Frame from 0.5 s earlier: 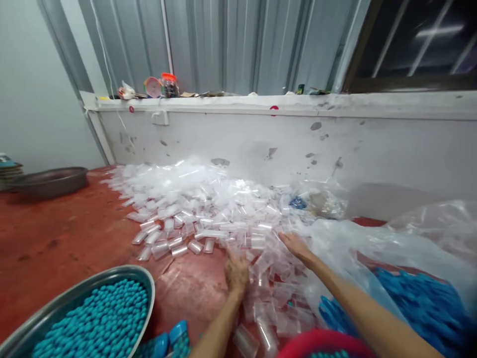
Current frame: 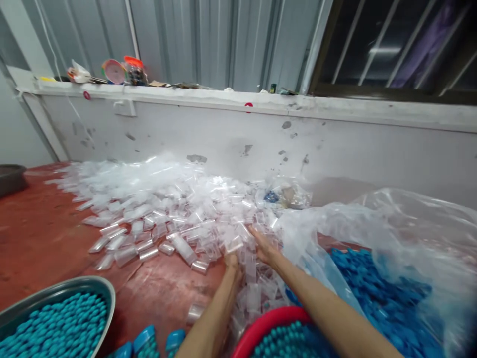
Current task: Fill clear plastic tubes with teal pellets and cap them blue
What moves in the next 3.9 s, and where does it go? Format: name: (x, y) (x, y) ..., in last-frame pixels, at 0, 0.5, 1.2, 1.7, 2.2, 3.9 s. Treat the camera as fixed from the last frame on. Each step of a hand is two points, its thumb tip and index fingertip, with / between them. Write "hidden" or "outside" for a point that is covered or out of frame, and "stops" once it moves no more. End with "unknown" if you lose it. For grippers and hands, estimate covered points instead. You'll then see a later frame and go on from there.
bunch of clear plastic tubes: (247, 254) (275, 278) outside stops
bunch of clear plastic tubes: hidden hidden hidden (241, 271) (253, 274) outside
right hand: (248, 225)/(242, 229) (279, 246)/(267, 249) (299, 299)/(284, 292) (238, 252)/(244, 254) (245, 251)/(243, 251) outside/(300, 351)

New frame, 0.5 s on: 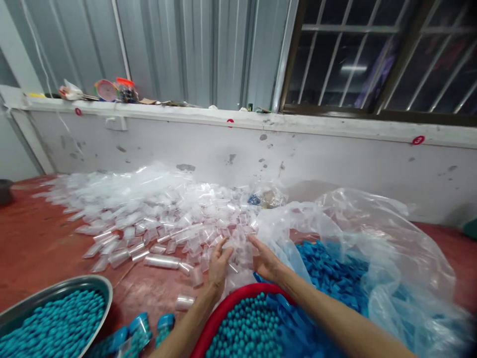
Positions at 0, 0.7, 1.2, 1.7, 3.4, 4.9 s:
bunch of clear plastic tubes: (238, 258) (243, 339) (243, 339) (243, 339) (243, 339) outside
bunch of clear plastic tubes: hidden hidden (226, 267) (235, 268) (252, 339) (252, 339)
right hand: (246, 237)/(238, 240) (254, 269)/(246, 268) (221, 248)/(226, 250) (226, 246)/(225, 247) (264, 338)/(254, 306) outside

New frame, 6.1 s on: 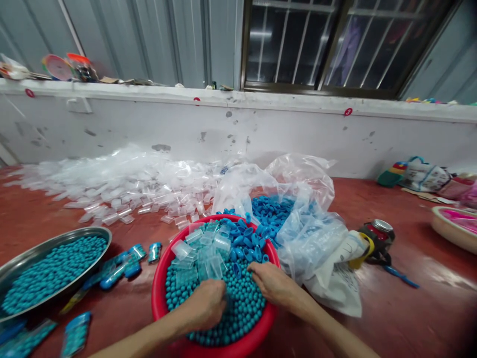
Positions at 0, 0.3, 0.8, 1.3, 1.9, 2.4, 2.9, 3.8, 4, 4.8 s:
clear plastic tube: hidden hidden (226, 281) (216, 286) (218, 289) (213, 301) (213, 298) (209, 294) (207, 287) (205, 286)
left hand: (223, 309)/(220, 311) (233, 292)/(230, 289) (233, 278)/(233, 270) (225, 274)/(226, 276) (225, 272)/(226, 280) (225, 278)/(223, 287) (224, 281)/(223, 288) (221, 278)/(222, 275) (215, 271)/(217, 270) (215, 271)/(215, 268)
right hand: (254, 278)/(248, 283) (243, 287)/(235, 282) (241, 269)/(238, 268) (237, 270)/(232, 274) (231, 263)/(222, 260) (235, 275)/(222, 268) (229, 295)/(225, 283) (235, 266)/(226, 261) (243, 270)/(227, 263) (232, 274)/(229, 270)

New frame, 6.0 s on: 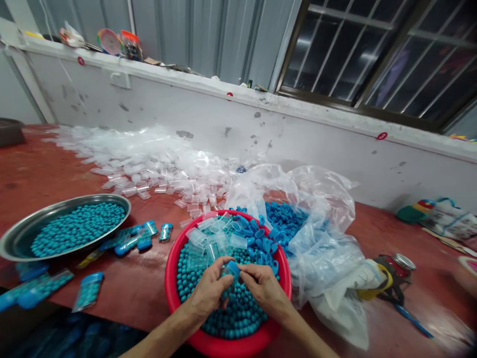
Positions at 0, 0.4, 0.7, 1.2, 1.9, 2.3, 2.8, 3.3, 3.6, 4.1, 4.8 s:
clear plastic tube: (227, 281) (227, 283) (229, 281) (232, 284) (172, 268) (136, 259) stops
blue tube cap: (233, 268) (231, 269) (232, 268) (231, 267) (177, 264) (143, 262) stops
clear plastic tube: hidden hidden hidden hidden (218, 278) (220, 268) (229, 273) (237, 278) (231, 278) (229, 275) (230, 285)
left hand: (238, 274)/(235, 262) (237, 270)/(234, 264) (237, 272)/(236, 261) (240, 270)/(240, 265) (161, 245)/(157, 229) (216, 273)/(217, 264) (225, 293)/(227, 294) (249, 284)/(248, 280) (239, 273)/(236, 273) (236, 270)/(231, 274) (238, 276)/(235, 280)
right hand: (241, 272)/(236, 285) (244, 278)/(236, 273) (240, 268)/(233, 252) (221, 306)/(229, 259) (228, 282)/(219, 266) (229, 277)/(221, 271) (254, 281)/(248, 286) (249, 269)/(243, 265) (245, 277)/(239, 274) (242, 277)/(236, 257) (260, 250)/(260, 240)

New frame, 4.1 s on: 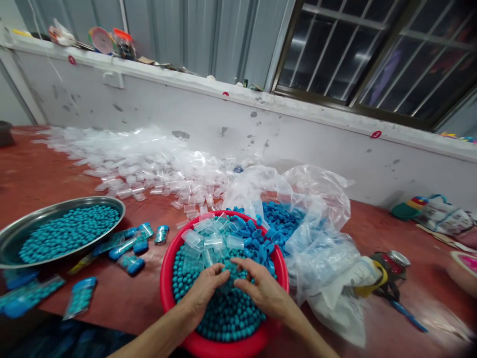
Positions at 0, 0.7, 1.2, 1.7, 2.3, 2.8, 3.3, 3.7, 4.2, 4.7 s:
clear plastic tube: (226, 276) (227, 286) (224, 284) (226, 283) (228, 284) (223, 289) (227, 284) (228, 287) (224, 291) hidden
blue tube cap: hidden hidden hidden (233, 269) (233, 273) (229, 276) (230, 272) (228, 271) (223, 271) hidden
left hand: (233, 271)/(229, 275) (235, 277)/(232, 281) (235, 276)/(232, 276) (235, 276)/(232, 263) (238, 284)/(233, 261) (236, 278)/(233, 267) (235, 279)/(233, 263) (235, 281)/(237, 260) (231, 275)/(232, 267) (147, 244)/(141, 228)
right hand: (239, 278)/(233, 258) (258, 250)/(258, 240) (242, 277)/(233, 265) (241, 272)/(231, 272) (241, 273)/(237, 288) (239, 282)/(238, 295) (238, 274)/(232, 254) (219, 319)/(232, 258) (214, 307)/(225, 262) (231, 279)/(221, 267)

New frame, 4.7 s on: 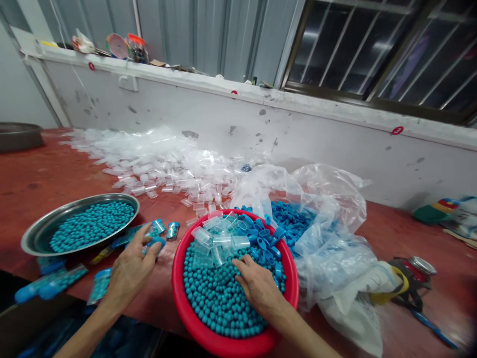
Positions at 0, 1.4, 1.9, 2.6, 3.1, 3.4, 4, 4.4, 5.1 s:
left hand: (159, 239)/(154, 224) (231, 275)/(226, 273) (242, 265)/(236, 267) (241, 280)/(236, 281) (239, 272)/(235, 271) (242, 279)/(239, 274) (242, 273)/(238, 260) (242, 272)/(239, 256) (239, 269)/(238, 260)
right hand: (239, 277)/(230, 264) (245, 270)/(238, 265) (250, 263)/(242, 259) (247, 290)/(245, 290) (248, 262)/(246, 257) (245, 269)/(237, 259) (242, 269)/(233, 272) (245, 270)/(239, 279) (244, 274)/(234, 271)

